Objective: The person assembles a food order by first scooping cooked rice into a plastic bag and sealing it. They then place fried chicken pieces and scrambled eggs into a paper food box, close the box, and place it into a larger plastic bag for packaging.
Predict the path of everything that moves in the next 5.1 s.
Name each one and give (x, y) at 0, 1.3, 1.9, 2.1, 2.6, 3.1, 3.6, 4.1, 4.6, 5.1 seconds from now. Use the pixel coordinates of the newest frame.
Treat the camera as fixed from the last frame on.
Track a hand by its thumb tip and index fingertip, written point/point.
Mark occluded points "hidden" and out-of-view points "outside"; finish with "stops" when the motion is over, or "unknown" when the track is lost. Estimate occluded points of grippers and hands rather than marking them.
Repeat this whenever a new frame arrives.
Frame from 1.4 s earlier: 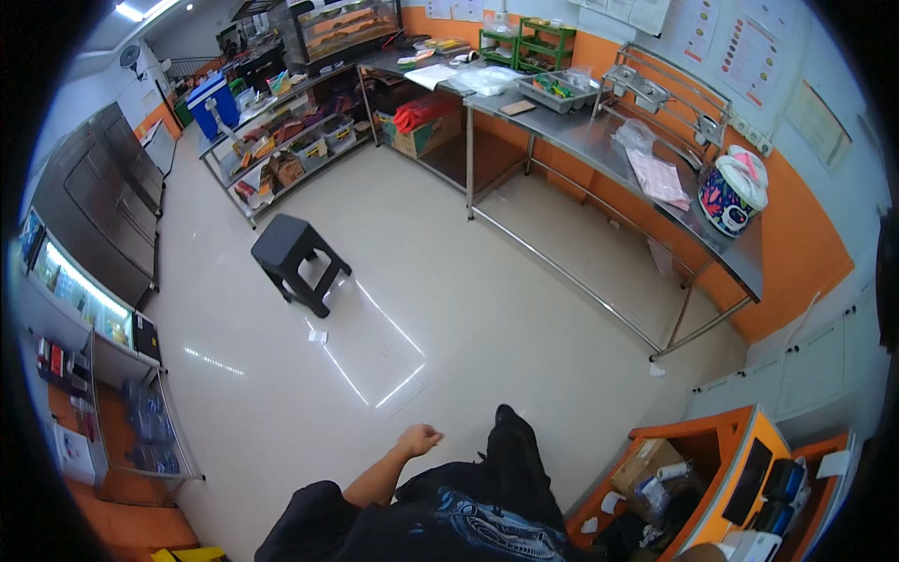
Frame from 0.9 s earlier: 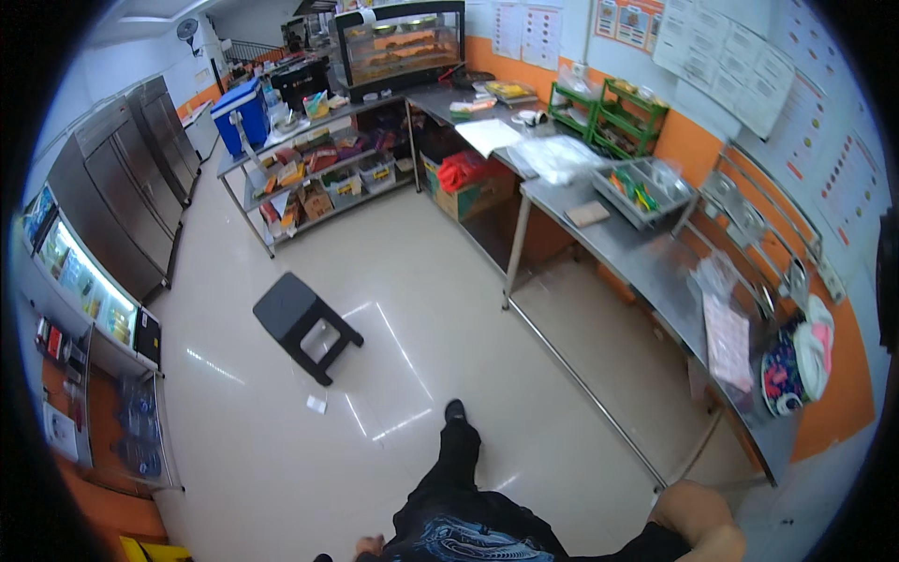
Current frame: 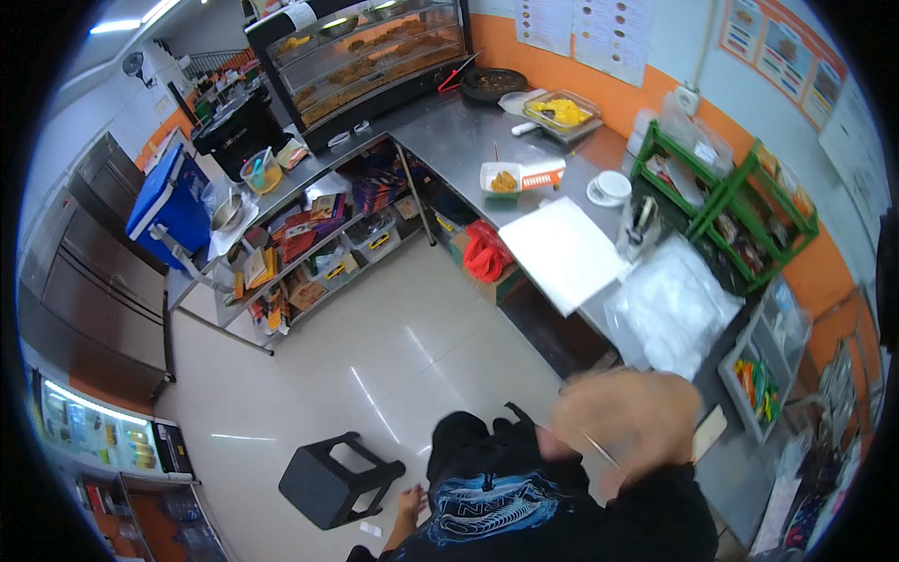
brown pencil: (601, 450) (505, 170) (507, 176) (507, 177) (486, 166) (470, 180) (466, 173) stops
white paper receipt: (301, 14) (306, 10) (459, 141) (461, 143) (465, 144) (474, 144) stops
left hand: (416, 484)/(421, 489) (292, 25)/(290, 29) (455, 172)/(463, 160) (451, 178)/(462, 163) (452, 176)/(463, 158) (461, 172)/(471, 155) (458, 179)/(473, 157) stops
right hand: (596, 486)/(548, 448) (551, 160)/(560, 161) (498, 185)/(508, 184) (506, 183)/(510, 185) (475, 164)/(478, 162) (470, 174)/(472, 169) (467, 168)/(468, 167) (462, 173)/(464, 172) (467, 172)/(468, 172) (466, 167)/(467, 166)

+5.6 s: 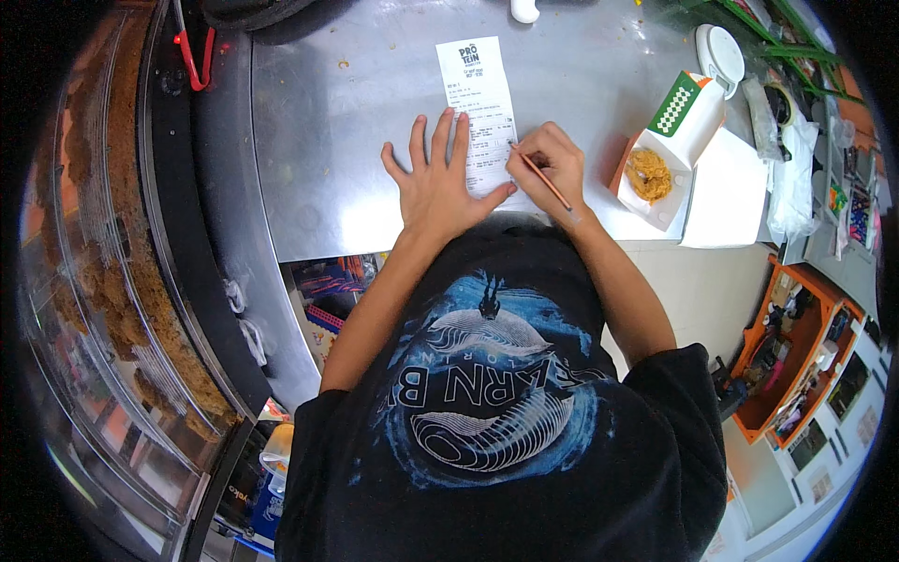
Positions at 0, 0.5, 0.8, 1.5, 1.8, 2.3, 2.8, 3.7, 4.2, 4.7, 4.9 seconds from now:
brown pencil: (541, 176) (541, 188) (537, 189) (502, 123) (506, 131) stops
paper food box with fried chicken: (666, 150) (666, 150) (666, 150) (666, 150) (663, 141) (625, 125) (626, 176) (659, 145) (649, 144) (643, 150) (641, 148)
left hand: (504, 187)/(462, 119) (500, 186)/(463, 115) (495, 181)/(461, 113) (490, 178)/(443, 109) (490, 147)/(449, 99) (601, 83)/(618, 30) (584, 201)/(616, 166) (677, 190)/(664, 128) (667, 191)/(656, 125) (643, 184)/(653, 149) (636, 181)/(651, 148)
right hand: (512, 155)/(520, 154) (510, 169)/(518, 168) (504, 170)/(512, 171) (498, 144)/(511, 127) (664, 138)/(696, 138) (658, 113)/(663, 92) (619, 221)/(649, 172) (646, 199)/(651, 186) (640, 185)/(640, 179) (772, 155)/(776, 151) (762, 135)/(759, 132)

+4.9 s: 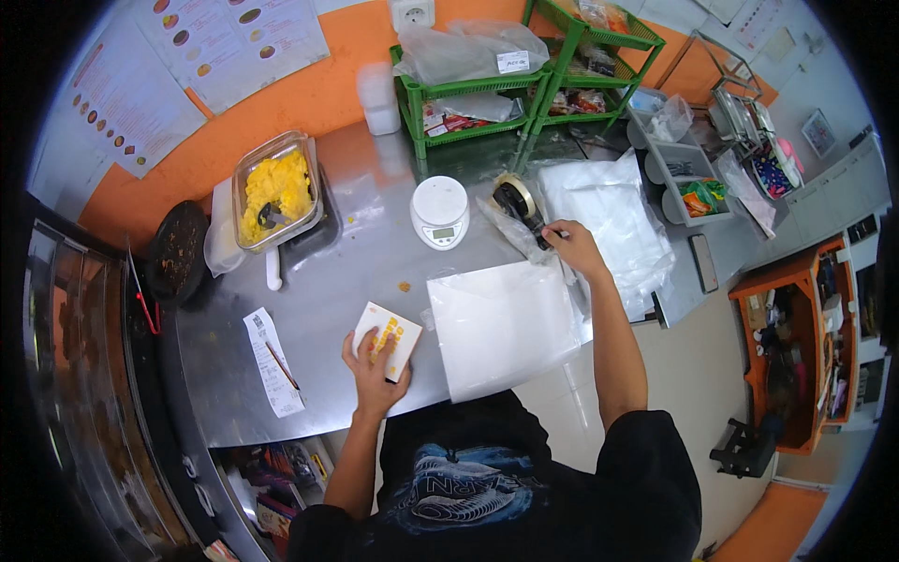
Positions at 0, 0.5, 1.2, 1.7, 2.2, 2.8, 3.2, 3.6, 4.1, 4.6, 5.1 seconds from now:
paper food box with fried chicken: (384, 340) (370, 352) (439, 324) (366, 365) (494, 300) hidden hidden hidden hidden hidden hidden
pink printed rice wrapper sheet: (747, 194) (747, 194) (747, 194) (747, 194) (747, 194) (747, 194) (747, 194) (748, 201) (752, 201) (760, 200) (796, 175)
pack of pink rice wrappers: (747, 195) (747, 195) (747, 195) (747, 195) (747, 195) (747, 195) (747, 195) (747, 203) (749, 203) (754, 204) (780, 198)
left hand: (401, 365)/(390, 336) (365, 362)/(347, 342) (435, 342)/(414, 310) (354, 379)/(340, 350) (506, 284)/(504, 271) (760, 266)/(758, 262) (756, 236)/(753, 230) (751, 231)/(748, 226) (755, 232)/(753, 231) (775, 227)/(775, 225) (793, 163)/(794, 159)
right hand: (542, 233)/(548, 230) (520, 262)/(522, 265) (444, 342)/(448, 337) (375, 383)/(408, 388) (591, 383)/(590, 382) (736, 313)/(732, 314) (762, 273)/(759, 274) (771, 242)/(769, 242) (757, 234)/(752, 236) (752, 231)/(748, 232) (803, 193)/(804, 190)

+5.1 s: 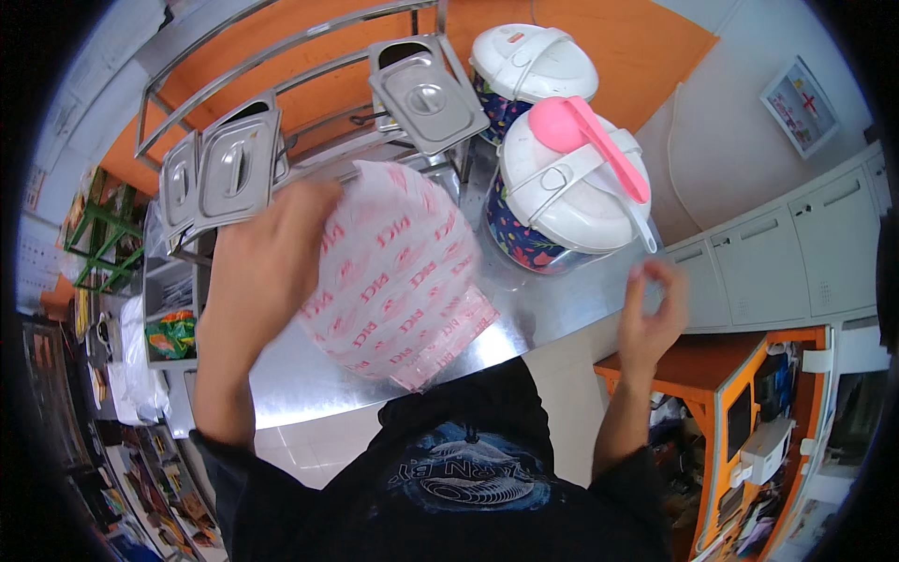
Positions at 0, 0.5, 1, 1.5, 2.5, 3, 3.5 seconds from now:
pink printed rice wrapper sheet: (389, 267) (393, 293) (391, 306) stops
pink rice scoop: (576, 135) (576, 135) (576, 135) (559, 126) (429, 291) (475, 222) (471, 225)
white rice paddle: (625, 201) (609, 190) (651, 181) (651, 181) (554, 205) (651, 146) (742, 93)
white rice cooker lid: (575, 177) (575, 177) (575, 177) (575, 177) (572, 178) (653, 89) (678, 98)
left hand: (331, 232)/(337, 212) (449, 365)/(450, 344) (461, 297)/(432, 273) (619, 176)/(601, 148) (466, 317)/(418, 297) (491, 260)/(463, 233) (493, 259)/(469, 251)
right hand: (630, 272)/(641, 261) (621, 210)/(623, 155) (681, 208)/(676, 186) (673, 202)/(666, 184) (586, 171)/(543, 157) (677, 93)/(669, 70) (749, 132)/(743, 120)

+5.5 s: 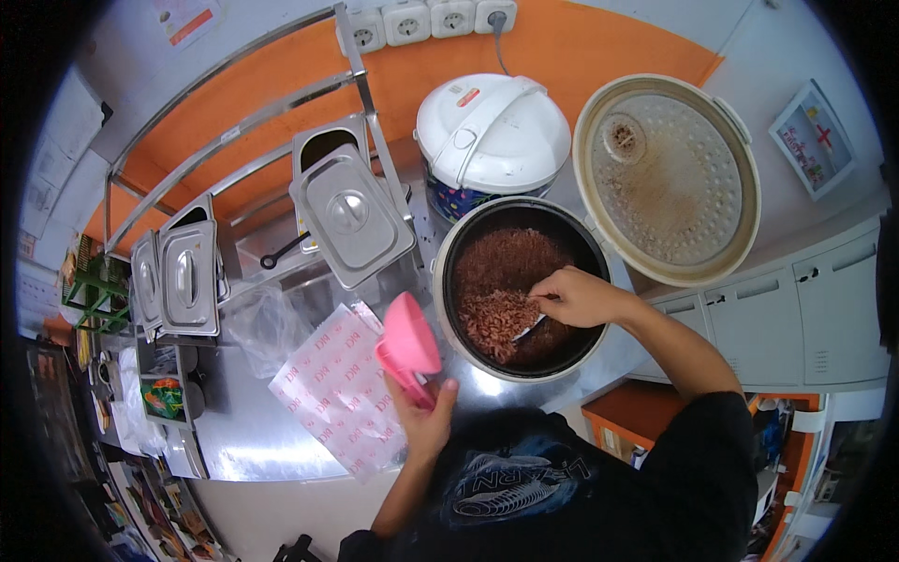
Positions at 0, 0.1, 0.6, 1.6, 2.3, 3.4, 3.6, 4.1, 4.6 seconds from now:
pink rice scoop: (406, 348) (401, 347) (538, 307) (440, 329) (420, 342) (522, 301) (522, 302) (455, 319) (414, 343)
white rice paddle: (528, 326) (529, 324) (576, 298) (550, 229) (502, 296) (544, 274) (583, 253) (542, 251) (519, 310)
left hand: (463, 375)/(407, 348) (448, 379)/(399, 353) (515, 313)/(542, 322) (407, 355)/(460, 361) (392, 365)/(437, 355) (497, 305)/(533, 314) (490, 308)/(535, 322) (416, 342)/(466, 343) (388, 366)/(434, 351)
right hand: (538, 305)/(532, 308) (543, 302)/(536, 305) (593, 268)/(599, 268) (585, 242)/(590, 243) (512, 290)/(523, 294) (576, 331)/(579, 280) (622, 303)/(623, 254) (597, 271)/(581, 247) (537, 300)/(549, 301)

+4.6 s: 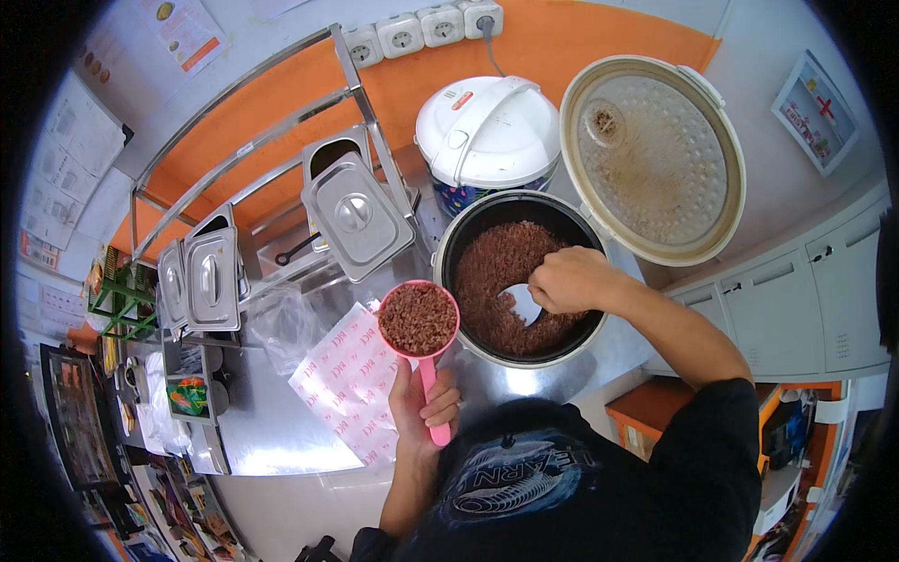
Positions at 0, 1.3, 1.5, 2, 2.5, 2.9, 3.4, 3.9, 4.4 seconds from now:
pink printed rice wrapper sheet: (354, 381) (354, 381) (354, 381) (354, 381) (354, 381) (354, 381) (354, 381) (354, 381) (373, 384)
pink rice scoop: (420, 334) (525, 279) (521, 285) (530, 312) (490, 311) (428, 372) (402, 469) (432, 403) (386, 379)
white rice paddle: (524, 302) (583, 231) (541, 265) (539, 265) (565, 254) (697, 166) (573, 277) stops
white rice cooker lid: (653, 160) (653, 160) (653, 160) (653, 160) (653, 160) (624, 171) (514, 287) stops
left hand: (396, 356)/(439, 341) (500, 287)/(537, 289) (500, 293)/(528, 312) (496, 313)/(529, 336) (455, 328)/(503, 341) (404, 399)/(450, 386) (392, 488)/(420, 472) (413, 433)/(451, 435) (438, 424)/(424, 402)
right hand: (540, 290)/(554, 292) (618, 294)/(618, 247) (589, 312)/(576, 278) (608, 288)/(584, 266) (615, 311)/(602, 277) (685, 232)/(703, 180) (616, 306)/(601, 286) (443, 372)/(413, 383) (374, 398)/(360, 380)

